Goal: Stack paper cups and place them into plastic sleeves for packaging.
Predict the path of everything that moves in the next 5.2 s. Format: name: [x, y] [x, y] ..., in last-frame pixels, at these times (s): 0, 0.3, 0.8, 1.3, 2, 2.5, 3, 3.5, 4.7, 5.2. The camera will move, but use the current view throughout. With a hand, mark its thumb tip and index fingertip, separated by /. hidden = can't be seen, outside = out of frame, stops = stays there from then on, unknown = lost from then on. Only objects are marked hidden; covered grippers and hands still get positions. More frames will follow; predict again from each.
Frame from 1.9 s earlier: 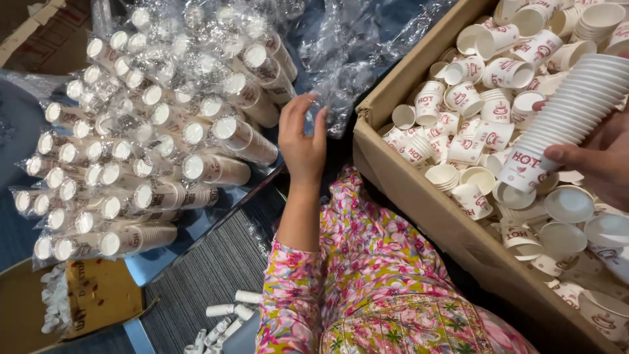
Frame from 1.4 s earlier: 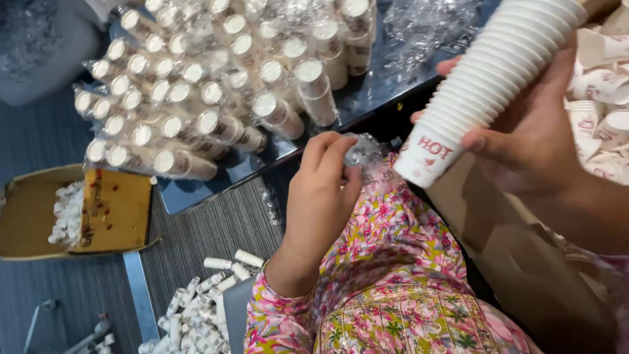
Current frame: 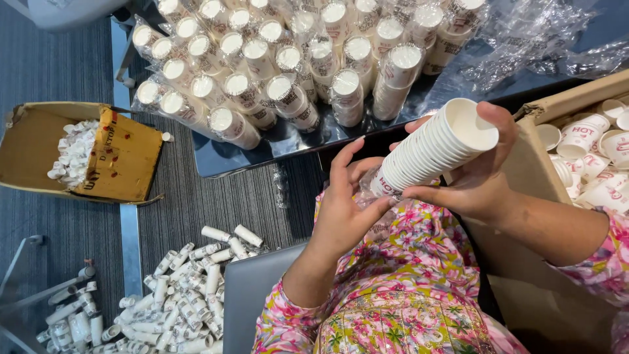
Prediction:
stack of white paper cups: [432, 150] [424, 154] [399, 169] [389, 180] [395, 170] [397, 164] [390, 193] [399, 156] [395, 173] [452, 68]
clear plastic sleeve: [371, 192] [374, 196] [373, 197] [385, 191] [394, 172] [397, 158] [390, 188] [399, 156] [396, 179] [452, 68]
left hand: [397, 204]/[359, 141] [397, 208]/[364, 144] [402, 208]/[364, 142] [398, 201]/[366, 151] [406, 191]/[381, 137] [416, 197]/[385, 143] [390, 201]/[377, 172] [394, 158]/[388, 154] [361, 105]/[367, 99] [366, 123]/[372, 107]
right hand: [409, 198]/[480, 110] [403, 202]/[468, 113] [438, 185]/[424, 141] [406, 194]/[403, 135] [407, 154]/[402, 149] [417, 144]/[419, 143] [403, 166]/[404, 164] [434, 139]/[428, 135] [427, 132]/[417, 101] [435, 95]/[454, 60]

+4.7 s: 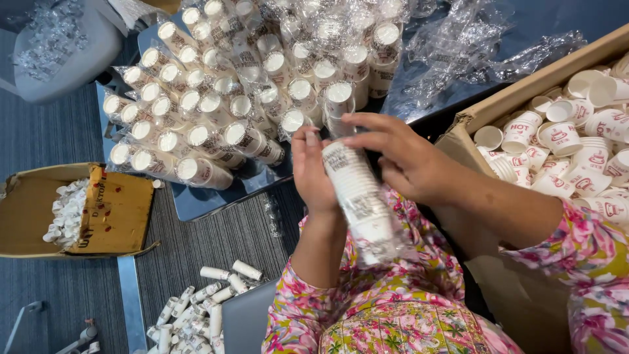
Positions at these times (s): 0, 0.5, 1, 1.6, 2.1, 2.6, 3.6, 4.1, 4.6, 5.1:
stack of white paper cups: [358, 197] [396, 86] [373, 94] hidden hidden hidden hidden hidden hidden hidden
clear plastic sleeve: [361, 202] [396, 86] [373, 94] hidden hidden hidden hidden hidden hidden hidden
white paper cup: hidden hidden hidden hidden [627, 151] outside hidden hidden hidden hidden
left hand: [315, 139]/[320, 132] [324, 154]/[327, 137] [321, 173]/[330, 161] [560, 130]/[560, 107] [581, 154]/[593, 144] outside outside [621, 150]/outside outside outside
right hand: [376, 156]/[358, 131] [386, 113]/[396, 79] [373, 121]/[389, 87] outside outside outside outside outside outside [626, 170]/[613, 154]

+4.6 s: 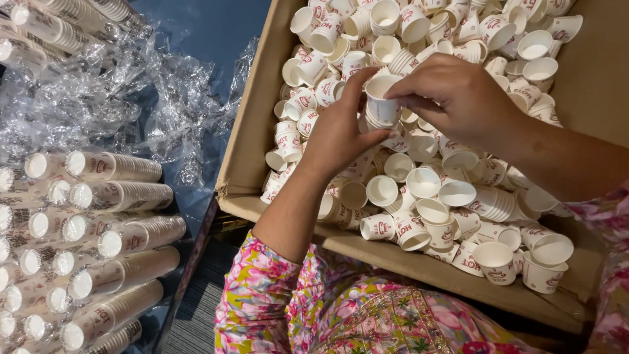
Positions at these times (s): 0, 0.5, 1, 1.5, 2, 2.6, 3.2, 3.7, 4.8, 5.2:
stack of white paper cups: [377, 114] [368, 99] [365, 106] [372, 107] [379, 120] [362, 105] [364, 113] [378, 106] [375, 97] [373, 96]
white paper cup: hidden hidden hidden [388, 85] [384, 99] hidden hidden hidden hidden hidden
white paper cup: hidden hidden hidden hidden hidden [395, 132] [407, 107] [379, 94] hidden hidden
left hand: [393, 133]/[374, 70] [386, 120]/[363, 75] [378, 128]/[360, 81] [381, 130]/[369, 81] [390, 140]/[362, 67] [367, 133]/[354, 79] [369, 140]/[357, 89] [390, 141]/[361, 57] [380, 126]/[372, 68] [380, 124]/[367, 68]
right hand: [406, 106]/[395, 92] [412, 121]/[398, 114] [426, 83]/[426, 47] [413, 94]/[399, 73] [410, 103]/[404, 92] [406, 129]/[385, 116] [416, 118]/[406, 98] [403, 110]/[389, 98] [414, 119]/[412, 90] [440, 114]/[431, 106]

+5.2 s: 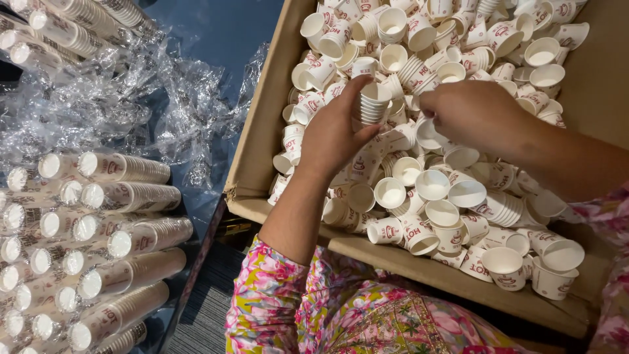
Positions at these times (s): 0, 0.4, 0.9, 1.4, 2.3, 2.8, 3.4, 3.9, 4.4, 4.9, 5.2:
stack of white paper cups: [374, 104] [393, 116] [386, 111] [388, 117] [388, 105] [385, 111] [386, 113] [392, 109] [388, 111] [391, 110] [386, 112]
white paper cup: [430, 133] [408, 104] hidden hidden hidden hidden hidden hidden hidden hidden hidden
white paper cup: hidden hidden hidden hidden hidden [418, 113] [392, 98] hidden hidden hidden hidden
white paper cup: hidden hidden hidden hidden hidden hidden hidden hidden hidden [422, 112] [425, 86]
left hand: [381, 132]/[369, 78] [388, 151]/[380, 68] [385, 141]/[385, 80] [387, 148]/[388, 82] [392, 142]/[385, 76] [387, 143]/[381, 77] [390, 146]/[381, 68] [389, 144]/[390, 77] [387, 149]/[377, 67] [386, 146]/[390, 74] [381, 147]/[386, 75]
right hand: [440, 122]/[431, 114] [414, 92]/[413, 82] [438, 144]/[439, 134] [456, 84]/[452, 71] [432, 116]/[422, 113] [429, 122]/[428, 116] [408, 108]/[402, 99] [461, 127]/[450, 124] [420, 102]/[414, 91] [431, 119]/[420, 106] [430, 99]/[427, 73]

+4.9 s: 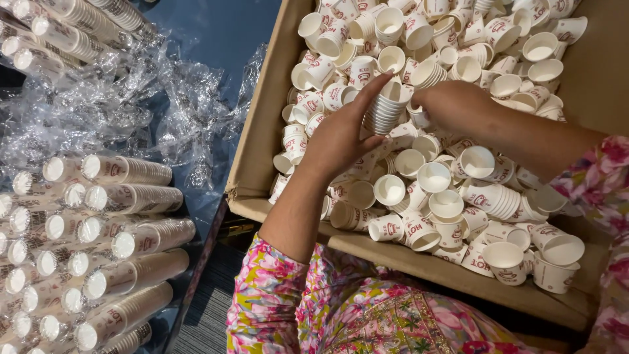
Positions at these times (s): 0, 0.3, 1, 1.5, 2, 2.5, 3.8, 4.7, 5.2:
stack of white paper cups: [388, 108] [383, 110] [388, 109] [407, 93] [395, 114] [387, 136] [393, 129] [403, 113] [400, 126]
white paper cup: [419, 111] [421, 85] hidden hidden hidden hidden hidden hidden hidden
white paper cup: hidden hidden hidden hidden [290, 93] [356, 103] hidden hidden hidden
white paper cup: hidden hidden hidden hidden hidden hidden hidden [339, 94] [351, 100]
left hand: [384, 144]/[386, 72] [379, 146]/[383, 74] [376, 137]/[348, 60] [311, 107]/[302, 91] [331, 120]/[301, 94] [347, 106]/[345, 77] [355, 109]/[355, 99] [346, 107]/[330, 77] [356, 115]/[339, 79]
right hand: [427, 117]/[417, 105] [427, 98]/[423, 71] [391, 127]/[386, 67] [408, 109]/[408, 49] [397, 129]/[384, 73] [391, 162]/[371, 75] [398, 161]/[369, 98] [405, 136]/[394, 73] [405, 152]/[384, 90]

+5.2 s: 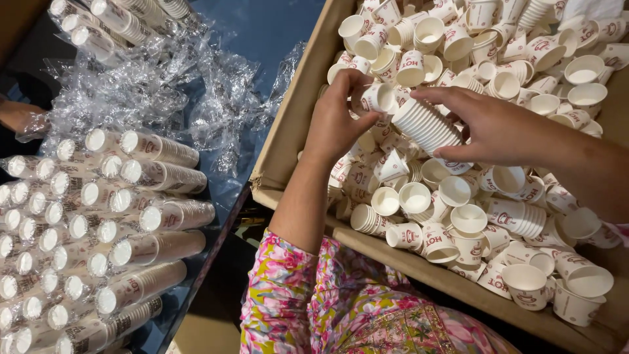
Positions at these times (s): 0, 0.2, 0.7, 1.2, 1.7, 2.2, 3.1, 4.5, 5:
stack of white paper cups: [429, 129] [429, 132] [428, 134] [432, 132] [435, 132] [430, 140] [432, 142] [460, 113] [459, 116]
white paper cup: [379, 98] [393, 112] [390, 112] hidden hidden hidden hidden hidden hidden
white paper cup: hidden hidden hidden hidden [360, 103] [415, 113] hidden hidden hidden
left hand: [383, 115]/[368, 77] [388, 128]/[383, 84] [377, 100]/[374, 74] [357, 110]/[351, 86] [360, 114]/[357, 84] [400, 124]/[399, 117] [390, 103]/[388, 102] [378, 131]/[383, 122] [379, 118]/[377, 92]
right hand: [432, 156]/[415, 90] [430, 164]/[409, 96] [431, 167]/[407, 107] [434, 162]/[415, 98] [436, 164]/[416, 98] [433, 172]/[416, 89] [434, 172]/[419, 86] [453, 142]/[463, 56] [452, 144]/[459, 59]

